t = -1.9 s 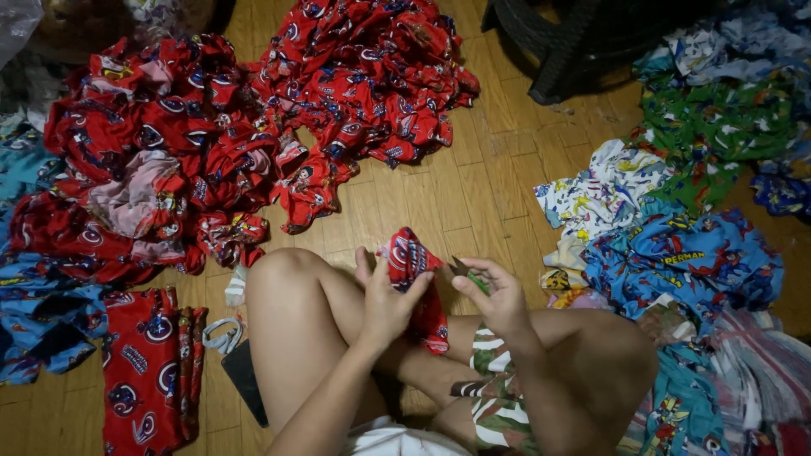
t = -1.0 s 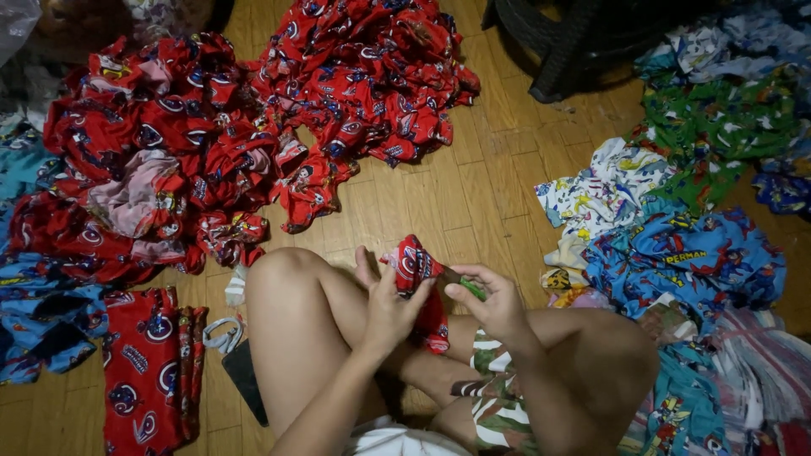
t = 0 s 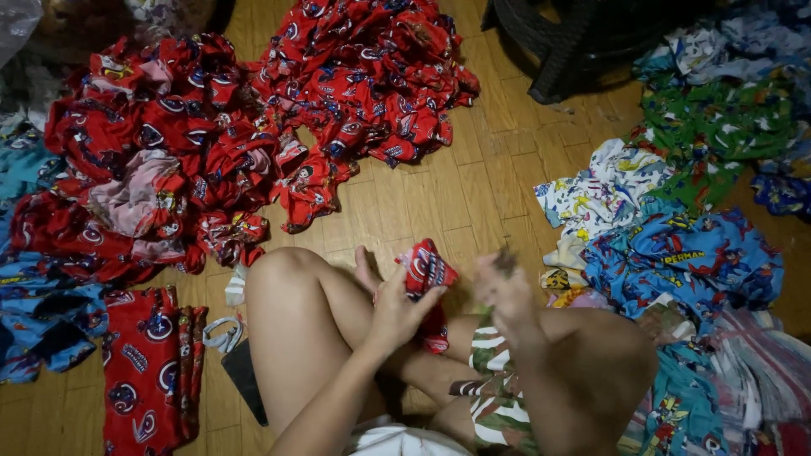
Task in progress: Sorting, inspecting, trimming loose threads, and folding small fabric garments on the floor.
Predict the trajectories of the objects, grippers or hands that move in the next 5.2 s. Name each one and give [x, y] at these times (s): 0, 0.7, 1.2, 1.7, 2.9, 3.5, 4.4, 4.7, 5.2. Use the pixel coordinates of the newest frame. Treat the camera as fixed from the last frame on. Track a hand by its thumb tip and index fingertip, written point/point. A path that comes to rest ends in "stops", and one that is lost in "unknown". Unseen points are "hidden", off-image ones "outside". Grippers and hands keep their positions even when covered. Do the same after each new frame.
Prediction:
green thread snips: [503, 263] [539, 258] [510, 266] [491, 271] [486, 277] [486, 275] [414, 290] [367, 341] [402, 311]
red Captain America T-shirt: [427, 281] [462, 298] [449, 286] [441, 289] [421, 264] [421, 268] [289, 339] [282, 341] [278, 350]
left hand: [443, 293]/[427, 267] [399, 270]/[404, 293] [414, 266]/[412, 254] [406, 254]/[415, 273] [442, 266]/[436, 268] [455, 276]/[432, 299] [230, 357]/[215, 335] [260, 443]/[240, 434] [179, 422]/[180, 387]
right hand: [481, 261]/[483, 267] [509, 252]/[524, 227] [484, 268]/[488, 257] [468, 254]/[471, 268] [463, 274]/[469, 261] [464, 274]/[472, 261] [400, 298]/[398, 293] [350, 357]/[354, 336] [382, 326]/[374, 311]

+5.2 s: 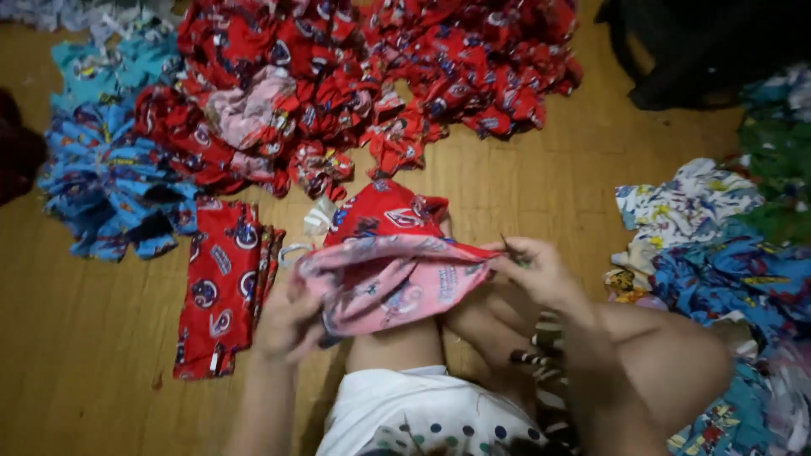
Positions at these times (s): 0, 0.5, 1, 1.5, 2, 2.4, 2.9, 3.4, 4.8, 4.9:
green thread snips: [514, 253] [746, 223] outside [636, 258] [606, 211] [634, 202] [654, 214] [610, 230] [503, 311] [518, 311]
red Captain America T-shirt: [395, 260] [558, 160] [623, 156] [550, 212] [541, 213] [542, 222] stops
red Captain America shorts: hidden hidden hidden hidden hidden hidden outside [445, 270] [464, 325] [465, 327]
left hand: [315, 295]/[315, 267] [408, 114]/[415, 86] [550, 71]/[543, 69] [476, 201]/[476, 197] [505, 168]/[504, 139] [508, 109]/[512, 99] outside [407, 195]/[394, 184] [460, 297]/[448, 273] [455, 293]/[439, 271]
right hand: [492, 263]/[487, 248] [730, 226]/[729, 216] outside/[802, 174] [617, 260]/[625, 266] [602, 223]/[606, 213] [628, 209]/[630, 201] [646, 215]/[644, 212] [591, 228]/[589, 220] [480, 305]/[481, 289] [495, 295]/[497, 282]

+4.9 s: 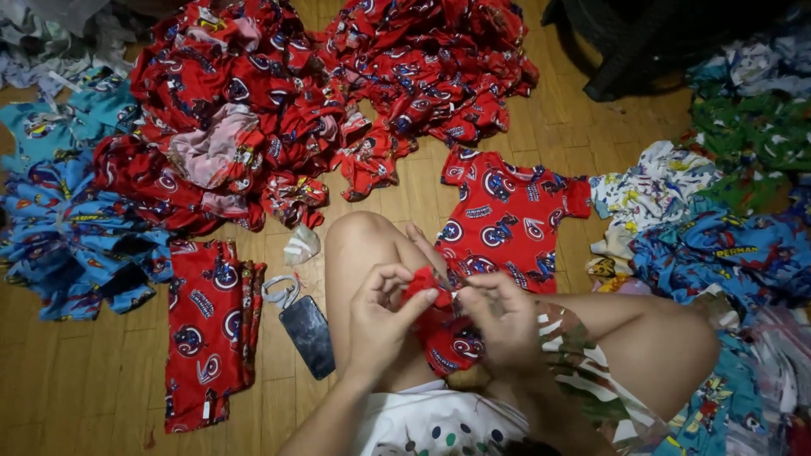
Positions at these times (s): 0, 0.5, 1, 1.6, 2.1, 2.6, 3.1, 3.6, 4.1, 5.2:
green thread snips: [492, 304] [525, 274] [538, 285] [507, 278] [486, 296] [499, 282] [480, 294] [479, 293] [530, 279] [438, 303]
red Captain America shorts: [444, 327] [389, 312] [397, 313] [380, 308] [404, 315] [406, 307] [409, 309] [410, 310] [379, 272] [363, 270]
left hand: [428, 296]/[410, 277] [349, 273]/[342, 261] [437, 236]/[437, 226] [457, 272]/[454, 267] [431, 301]/[440, 306] [437, 282]/[413, 239] [445, 287]/[415, 239] [445, 288]/[418, 241] [350, 203]/[308, 179] [416, 279]/[392, 245]
right hand: [468, 293]/[469, 280] [524, 266]/[523, 255] [517, 267]/[507, 261] [483, 261]/[475, 261] [479, 253]/[445, 253] [480, 285]/[490, 248] [450, 298]/[460, 277] [451, 298]/[460, 277] [497, 274]/[505, 255] [407, 284]/[419, 266]

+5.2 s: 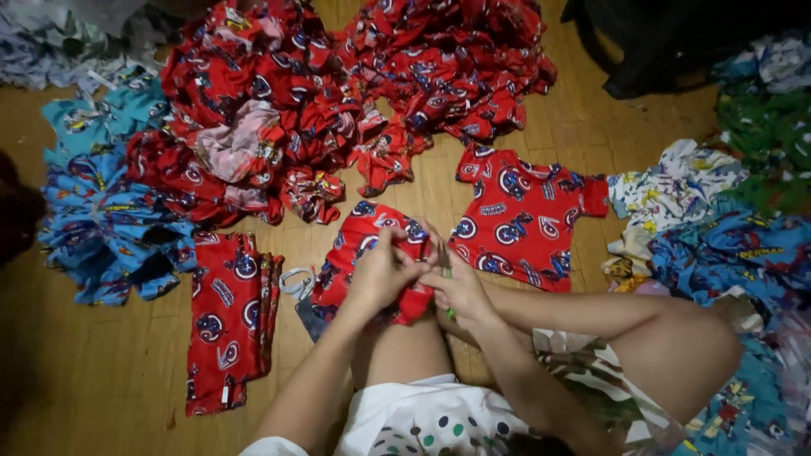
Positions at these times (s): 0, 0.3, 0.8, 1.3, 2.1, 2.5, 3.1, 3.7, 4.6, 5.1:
green thread snips: [447, 294] [476, 249] [643, 172] [674, 145] [462, 325] [469, 258] hidden hidden hidden [614, 194]
red Captain America T-shirt: [522, 215] [522, 215] [522, 215] [522, 215] [522, 215] [522, 215] [522, 215] [547, 184] [534, 172] [535, 162]
red Captain America shorts: [374, 260] [400, 242] [519, 197] [530, 202] [393, 285] [412, 280] [534, 223] [528, 214] [528, 185] hidden
left hand: [426, 269]/[403, 236] [398, 219]/[406, 216] [399, 150]/[425, 146] [461, 129]/[471, 112] [358, 241]/[350, 205] [366, 259]/[335, 239] [513, 201]/[502, 187] [478, 213]/[469, 212] [502, 182]/[472, 172] [487, 159]/[489, 111]
right hand: [417, 274]/[429, 256] [470, 264]/[459, 243] [686, 192]/[655, 148] [639, 154]/[645, 124] [447, 339]/[433, 305] [447, 268]/[460, 249] [561, 225]/[572, 228] [565, 256]/[570, 258] [561, 222]/[568, 221] [597, 176]/[606, 195]

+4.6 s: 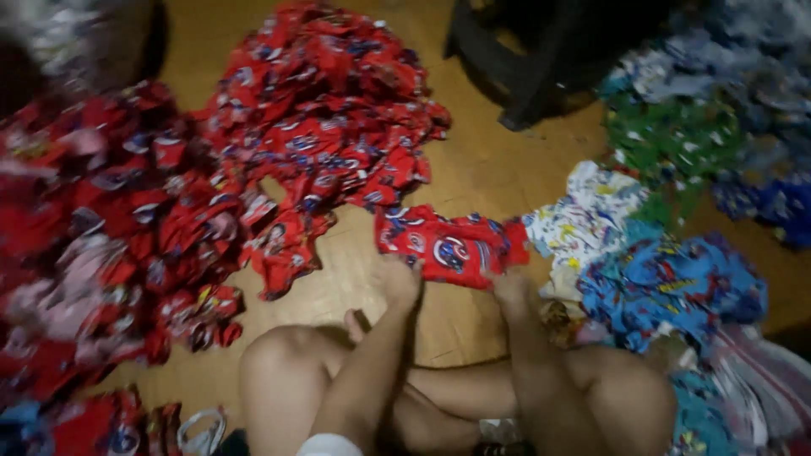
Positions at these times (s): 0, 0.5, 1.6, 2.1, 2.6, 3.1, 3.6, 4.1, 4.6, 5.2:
green thread snips: hidden [530, 281] hidden hidden [303, 259] [469, 344] [412, 378] [428, 405] outside [497, 405]
red Captain America T-shirt: [450, 246] [452, 268] outside outside stops
red garment with yellow cartoon print: [284, 251] [284, 251] [284, 251] [284, 251] [263, 255] [373, 393] [318, 452] [331, 445] outside outside
left hand: [421, 258]/[388, 251] [384, 283]/[376, 227] outside outside [154, 419]/[151, 406] [309, 389]/[309, 366] outside outside outside/[363, 453] outside
right hand: [490, 281]/[497, 277] [509, 263]/[522, 283] [295, 269]/[288, 244] [293, 240]/[293, 233] [269, 238]/[270, 231] [430, 350]/[438, 351] [389, 400]/[388, 380] [399, 428]/[402, 394] outside [475, 419]/[466, 397]

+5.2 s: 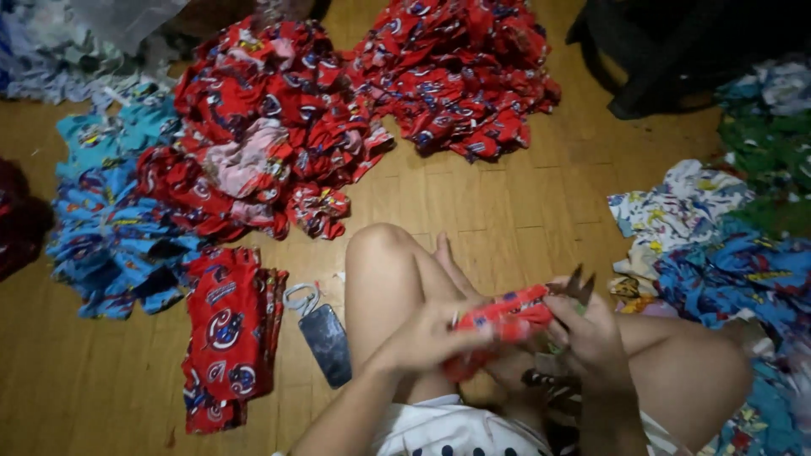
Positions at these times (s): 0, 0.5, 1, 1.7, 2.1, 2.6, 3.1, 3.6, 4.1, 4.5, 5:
green thread snips: [573, 298] [547, 296] [533, 306] [550, 333] [551, 324] [563, 312] [560, 292] [540, 309] [540, 308] [542, 306] [684, 243]
red garment with yellow cartoon print: [501, 327] [469, 284] [473, 282] [521, 346] [487, 307] [515, 304] [488, 284] [474, 273] [478, 275] [480, 275] [464, 311]
left hand: [478, 336]/[488, 332] [475, 284]/[477, 267] [487, 293]/[488, 275] [503, 344]/[501, 342] [469, 282]/[476, 265] [483, 298]/[496, 289] [493, 283]/[490, 260] [495, 286]/[476, 236] [503, 295]/[476, 236] [502, 297]/[488, 252] [412, 298]/[416, 274]
right hand: [550, 305]/[544, 289] [531, 303]/[538, 270] [517, 308]/[521, 289] [531, 346]/[530, 296] [520, 336]/[520, 309] [567, 275]/[558, 298] [541, 301]/[553, 268] [525, 324]/[527, 293] [518, 321]/[522, 290] [524, 314]/[529, 292] [630, 237]/[642, 240]

